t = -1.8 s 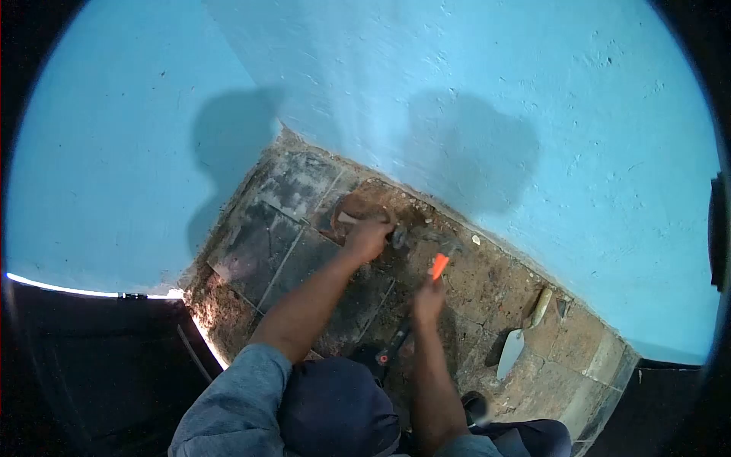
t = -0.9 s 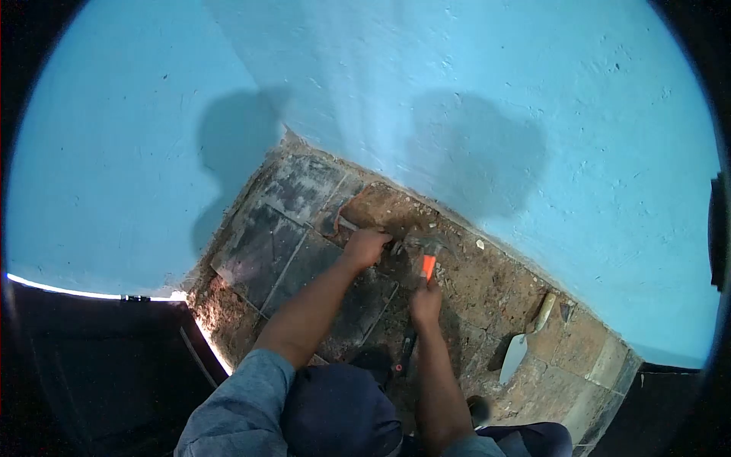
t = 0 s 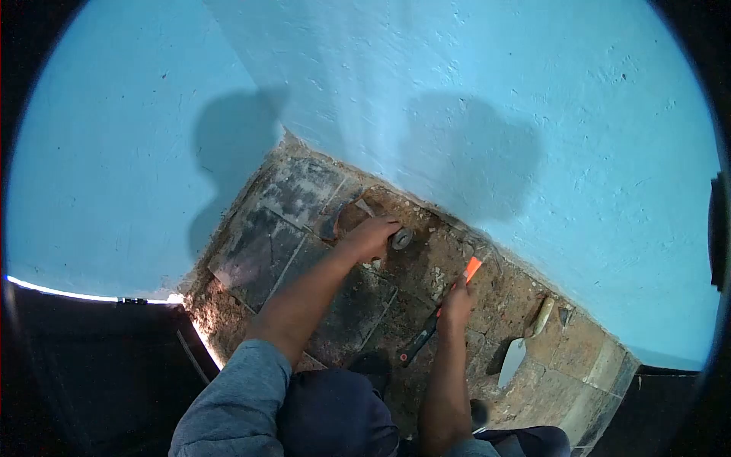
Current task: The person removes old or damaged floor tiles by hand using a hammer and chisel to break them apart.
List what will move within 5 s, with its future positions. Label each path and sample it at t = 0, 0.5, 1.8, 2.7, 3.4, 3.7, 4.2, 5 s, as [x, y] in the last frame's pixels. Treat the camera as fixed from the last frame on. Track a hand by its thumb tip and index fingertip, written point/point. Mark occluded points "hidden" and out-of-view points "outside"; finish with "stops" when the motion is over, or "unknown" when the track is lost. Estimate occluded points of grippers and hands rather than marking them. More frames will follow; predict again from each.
claw hammer with orange and black handle: [455, 296] [463, 283] [483, 302] [423, 299] [406, 301] [430, 296] [434, 275] [462, 287]
wide steel chisel with black grip: [382, 223] [379, 222] [385, 223] [385, 218] [385, 214] [386, 210] [350, 200] [369, 288]
left hand: [383, 243]/[400, 224] [380, 243]/[398, 223] [392, 232]/[403, 224] [389, 227]/[392, 226] [391, 224]/[395, 221] [390, 219]/[392, 217] [355, 212]/[363, 192] [375, 308]/[378, 288]
right hand: [467, 272]/[455, 284] [472, 268]/[457, 277] [500, 294]/[483, 294] [434, 281]/[422, 287] [409, 285]/[400, 297] [433, 277]/[424, 284] [425, 283]/[439, 283] [499, 293]/[505, 295]

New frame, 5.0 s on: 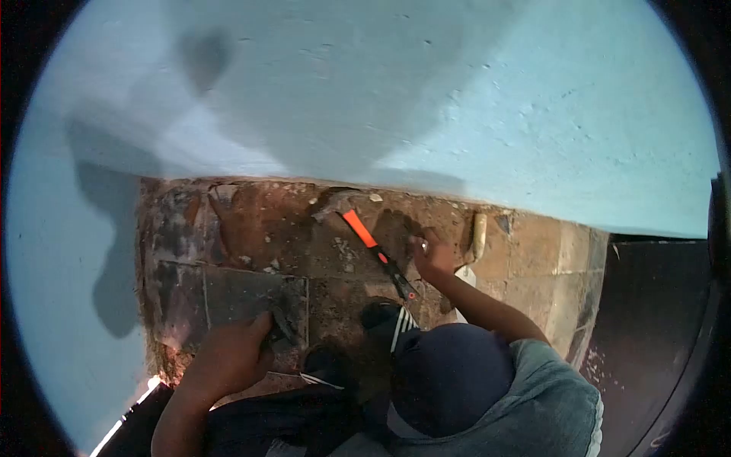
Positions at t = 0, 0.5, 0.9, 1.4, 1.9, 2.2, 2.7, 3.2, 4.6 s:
wide steel chisel with black grip: [251, 337] [258, 325] [226, 364] [259, 429] [277, 372] [267, 371] [267, 370] [274, 374] [288, 367]
pointed trowel with wooden handle: [469, 268] [469, 268] [452, 255] [298, 225] [253, 234] [234, 263] [245, 187] [233, 191] [225, 233]
left hand: [267, 355]/[262, 330] [271, 341]/[275, 314] [261, 368]/[261, 335] [306, 435]/[308, 394] [318, 369]/[314, 353] [305, 369]/[303, 352] [309, 371]/[300, 356] [316, 374]/[304, 358] [317, 366]/[316, 354]
right hand: [414, 242]/[423, 239] [488, 265]/[474, 247] [463, 254]/[459, 241] [333, 237]/[326, 216] [272, 249]/[264, 235] [269, 261]/[246, 250] [272, 212]/[252, 195] [263, 223]/[235, 200] [249, 261]/[230, 239]

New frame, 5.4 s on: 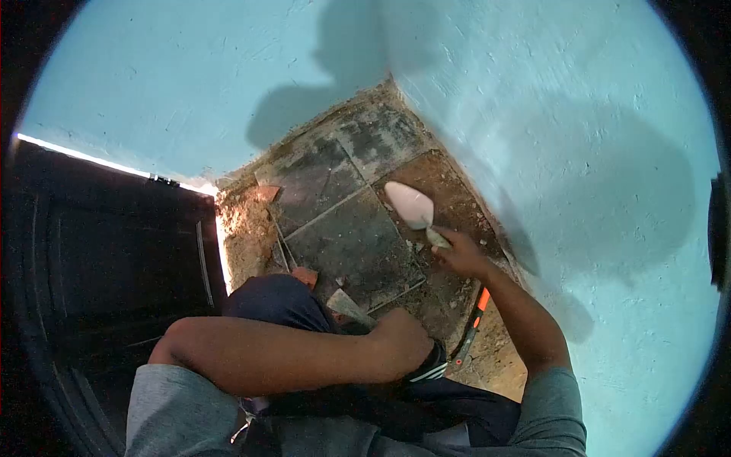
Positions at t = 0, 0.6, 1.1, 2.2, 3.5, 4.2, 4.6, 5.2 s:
wide steel chisel with black grip: [379, 328] [365, 334] [365, 345] [365, 360] [366, 357] [368, 340] [372, 343] [385, 354]
pointed trowel with wooden handle: [424, 221] [414, 260] [447, 261] [395, 271] [298, 208] [241, 310] [260, 224] [258, 297]
left hand: [401, 353]/[408, 345] [391, 357]/[394, 349] [393, 373]/[395, 365] [382, 381]/[380, 375] [395, 373]/[403, 361] [406, 359]/[413, 347] [414, 362]/[420, 348] [411, 365]/[416, 350]
right hand: [434, 249]/[432, 228] [429, 297]/[428, 275] [453, 292]/[458, 273] [394, 307]/[397, 287] [316, 247]/[314, 223] [281, 306]/[269, 299] [276, 246]/[275, 233] [286, 296]/[280, 294]

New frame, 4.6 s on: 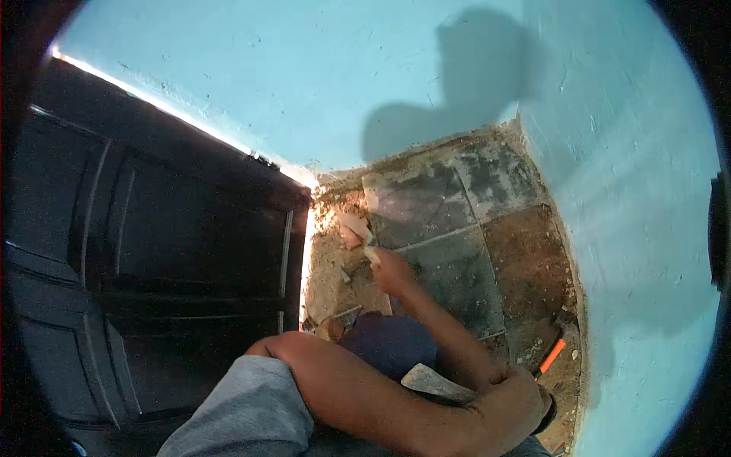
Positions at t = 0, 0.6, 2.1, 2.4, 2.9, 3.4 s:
wide steel chisel with black grip: [471, 396] [479, 409] [463, 438] [446, 443] outside outside
pointed trowel with wooden handle: [364, 236] [344, 309] [500, 232] [533, 296] [513, 389] [444, 364]
left hand: [503, 421]/[509, 409] [501, 424]/[506, 410] [500, 444]/[518, 425] outside/[475, 452] outside outside
right hand: [376, 264]/[377, 249] [373, 316]/[366, 312] [518, 266]/[518, 250] [535, 347]/[541, 335] [507, 438]/[519, 420] [437, 403]/[445, 388]

